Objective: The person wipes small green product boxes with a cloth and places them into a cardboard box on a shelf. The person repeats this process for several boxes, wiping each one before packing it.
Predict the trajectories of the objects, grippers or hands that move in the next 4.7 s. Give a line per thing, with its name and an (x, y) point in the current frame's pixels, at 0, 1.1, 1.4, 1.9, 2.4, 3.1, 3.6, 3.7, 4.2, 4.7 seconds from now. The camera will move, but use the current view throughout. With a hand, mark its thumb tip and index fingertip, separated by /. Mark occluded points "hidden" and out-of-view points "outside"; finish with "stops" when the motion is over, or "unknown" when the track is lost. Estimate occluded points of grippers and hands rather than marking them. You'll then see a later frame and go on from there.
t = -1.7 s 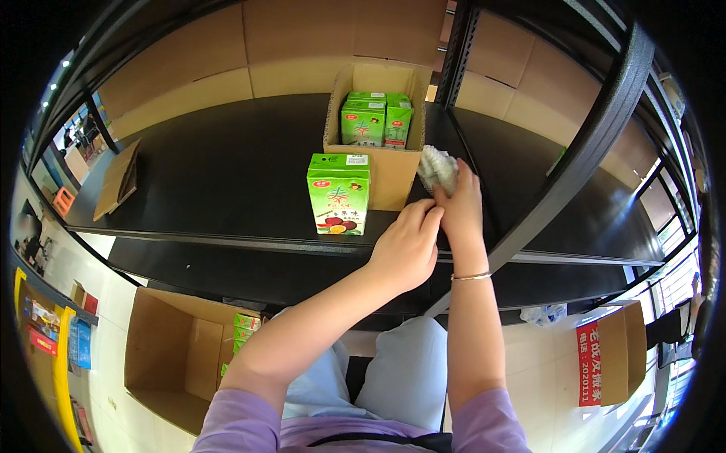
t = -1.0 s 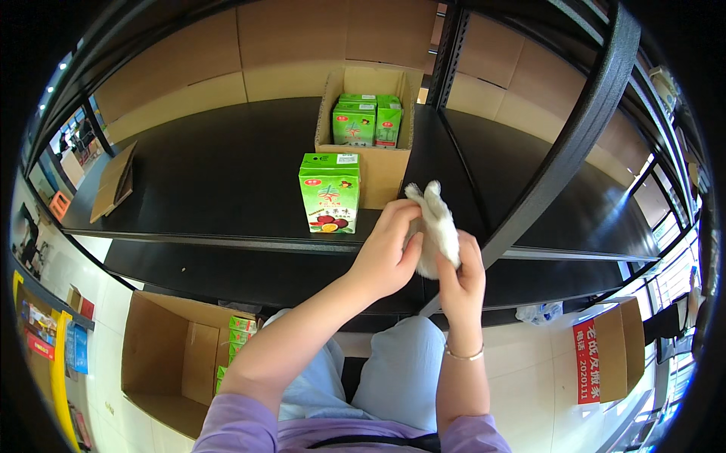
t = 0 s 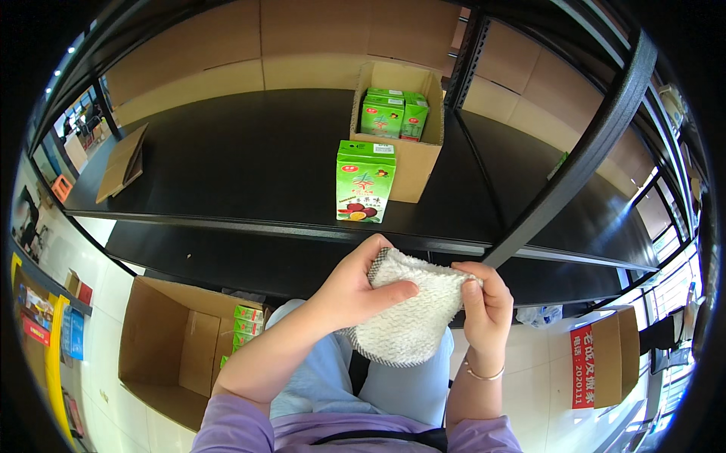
white cloth with checkered edge: (408, 308) (396, 292) (463, 228) (411, 194) (419, 218) (421, 290) (401, 305) (404, 303) (358, 299) (369, 303)
green drink carton: (365, 182) (365, 182) (365, 182) (368, 180) (374, 198) (369, 294) (345, 313) (347, 310) (332, 309) (331, 310)
left hand: (413, 289)/(402, 267) (382, 284)/(386, 245) (341, 225)/(339, 205) (357, 194)/(344, 171) (364, 220)/(350, 185) (366, 327)/(355, 275) (357, 353)/(359, 282) (357, 348)/(358, 281) (354, 330)/(352, 272) (352, 334)/(352, 276)
right hand: (461, 282)/(455, 265) (415, 291)/(405, 263) (470, 231)/(472, 212) (389, 212)/(405, 181) (388, 238)/(406, 198) (388, 314)/(395, 269) (374, 331)/(388, 277) (381, 327)/(390, 277) (354, 327)/(350, 289) (360, 327)/(363, 304)

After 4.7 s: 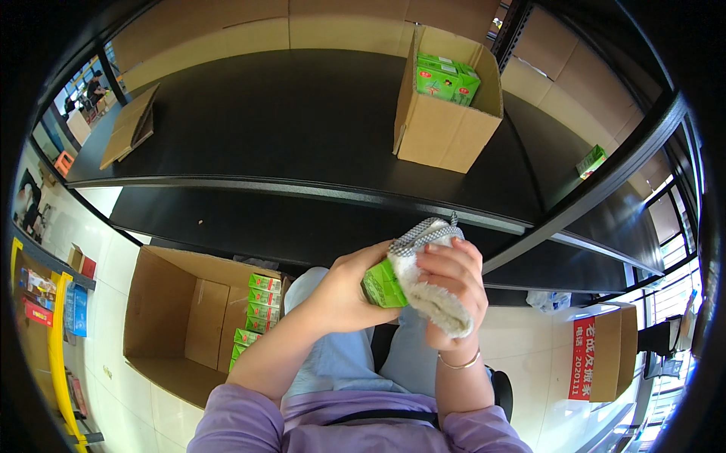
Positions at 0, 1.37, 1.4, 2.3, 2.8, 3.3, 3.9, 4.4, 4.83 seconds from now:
white cloth with checkered edge: (429, 277) (379, 304) (379, 308) (411, 276) (421, 286) (401, 275) (361, 333) (375, 347) (385, 318)
green drink carton: (385, 284) (382, 246) (381, 246) (379, 270) (378, 275) (368, 271) (368, 259) (367, 266) (375, 257)
left hand: (398, 310)/(401, 247) (330, 216)/(392, 226) (328, 214)/(391, 225) (337, 222)/(399, 227) (355, 246)/(395, 238) (354, 228)/(383, 228) (314, 209)/(384, 229) (316, 205)/(390, 234) (329, 213)/(395, 234)
right hand: (418, 303)/(423, 279) (378, 332)/(365, 309) (378, 335)/(365, 314) (402, 298)/(400, 268) (399, 306)/(400, 279) (391, 306)/(385, 268) (362, 360)/(349, 339) (368, 358)/(360, 346) (367, 343)/(375, 317)

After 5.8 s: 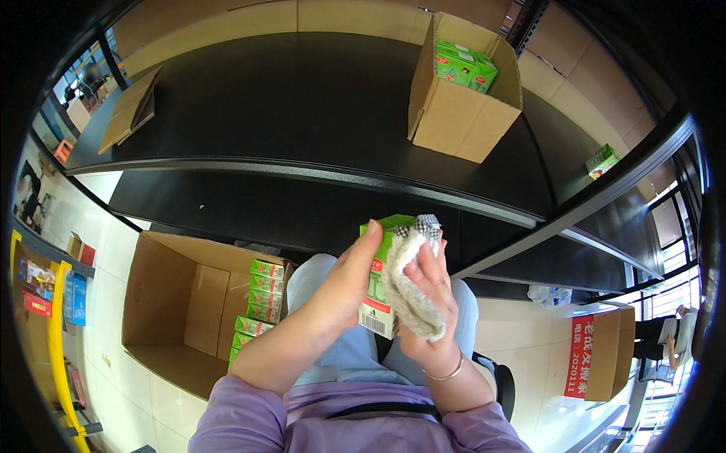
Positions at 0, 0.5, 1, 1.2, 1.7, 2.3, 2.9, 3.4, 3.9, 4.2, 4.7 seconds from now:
white cloth with checkered edge: (411, 281) (388, 337) (408, 327) (422, 312) (447, 295) (401, 304) (386, 353) (377, 338) (422, 356) (430, 340) (442, 320)
green drink carton: (382, 275) (370, 255) (382, 259) (385, 262) (398, 277) (386, 246) (393, 275) (377, 262) (386, 286) (387, 288) (410, 305)
left hand: (361, 217)/(415, 231) (310, 194)/(391, 210) (317, 207)/(406, 219) (317, 210)/(414, 220) (358, 214)/(407, 233) (349, 223)/(402, 237) (350, 206)/(416, 245) (331, 202)/(390, 235) (334, 209)/(395, 242) (341, 220)/(413, 238) (378, 239)/(427, 260)
right hand: (397, 303)/(399, 265) (388, 362)/(376, 338) (393, 340)/(402, 324) (428, 325)/(422, 307) (443, 303)/(439, 280) (398, 335)/(402, 301) (373, 359)/(364, 361) (374, 337)/(364, 338) (397, 357)/(414, 319) (416, 339)/(409, 299) (420, 328)/(412, 279)

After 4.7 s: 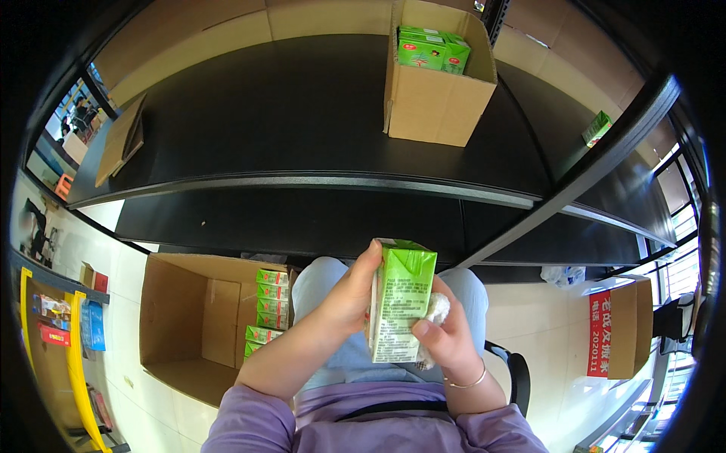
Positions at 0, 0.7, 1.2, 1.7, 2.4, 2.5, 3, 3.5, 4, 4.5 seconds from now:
white cloth with checkered edge: (436, 315) (455, 299) (452, 299) (439, 307) (439, 297) (435, 297) (455, 310) (463, 310) (468, 303) (517, 264)
green drink carton: (402, 301) (421, 283) (418, 280) (414, 267) (423, 258) (417, 256) (407, 284) (413, 293) (418, 293) (457, 249)
left hand: (362, 238)/(418, 253) (406, 304)/(399, 218) (404, 302)/(399, 219) (400, 312)/(397, 218) (415, 299)/(403, 236) (409, 295)/(401, 234) (377, 312)/(397, 249) (385, 321)/(398, 249) (393, 319)/(406, 249) (418, 294)/(441, 207)
right hand: (411, 325)/(403, 274) (430, 309)/(428, 253) (426, 310)/(425, 254) (407, 320)/(428, 251) (406, 302)/(448, 253) (407, 302)/(444, 254) (427, 312)/(441, 249) (431, 318)/(441, 273) (435, 317)/(445, 275) (479, 281)/(491, 221)

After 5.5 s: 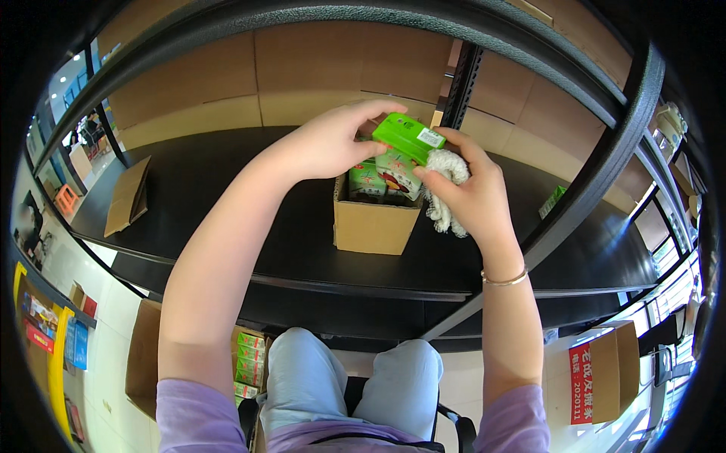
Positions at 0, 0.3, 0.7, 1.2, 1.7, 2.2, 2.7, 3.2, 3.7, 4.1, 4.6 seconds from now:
white cloth with checkered edge: (446, 185) (444, 173) (448, 161) (440, 149) (437, 182) (417, 180) (406, 182) (450, 205) (348, 330) (291, 367) (238, 376)
green drink carton: (405, 152) (409, 147) (406, 142) (405, 143) (405, 168) (399, 176) (401, 175) (401, 182) stops
left hand: (380, 151)/(401, 115) (408, 165)/(411, 108) (409, 158)/(411, 100) (401, 148)/(413, 106) (395, 180)/(408, 137) (389, 192)/(405, 147) (387, 195)/(397, 164) (373, 173)/(389, 147) (214, 328)/(215, 325) (232, 385)/(227, 377) (239, 387)/(238, 387)
right hand: (422, 172)/(437, 135) (418, 157)/(444, 132) (427, 143)/(435, 129) (417, 129)/(429, 122) (419, 165)/(429, 162) (418, 179)/(423, 173) (419, 185)/(419, 177) (446, 184)/(459, 176) (359, 340)/(351, 311) (292, 355)/(303, 358) (242, 380)/(248, 366)

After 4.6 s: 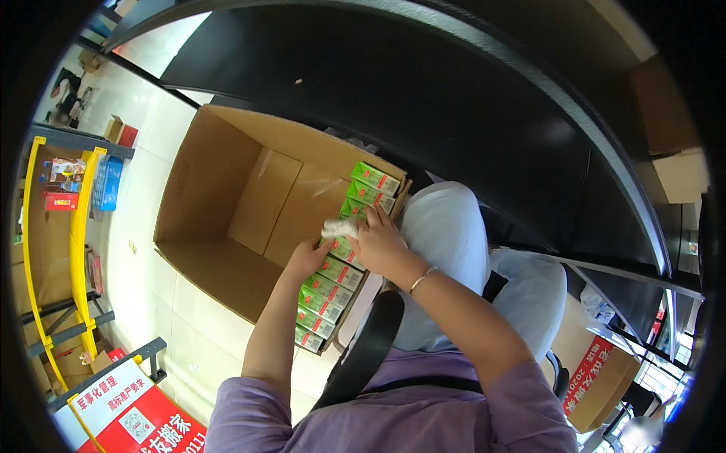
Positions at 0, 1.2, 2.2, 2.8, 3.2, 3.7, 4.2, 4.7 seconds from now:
white cloth with checkered edge: (343, 229) (372, 202) (574, 237) (687, 218) (677, 208) (673, 207) (687, 250) hidden
green drink carton: (343, 249) (347, 226) (549, 248) (698, 220) (688, 201) (685, 192) (691, 201) (679, 171)
left hand: (331, 241)/(325, 239) (332, 223)/(325, 204) (514, 282)/(540, 228) unknown
right hand: (350, 237)/(362, 216) (354, 234)/(354, 212) (526, 272)/(552, 212) (665, 216)/(679, 195) (655, 203)/(669, 184) (664, 206)/(669, 189) (695, 267)/(695, 242) unknown

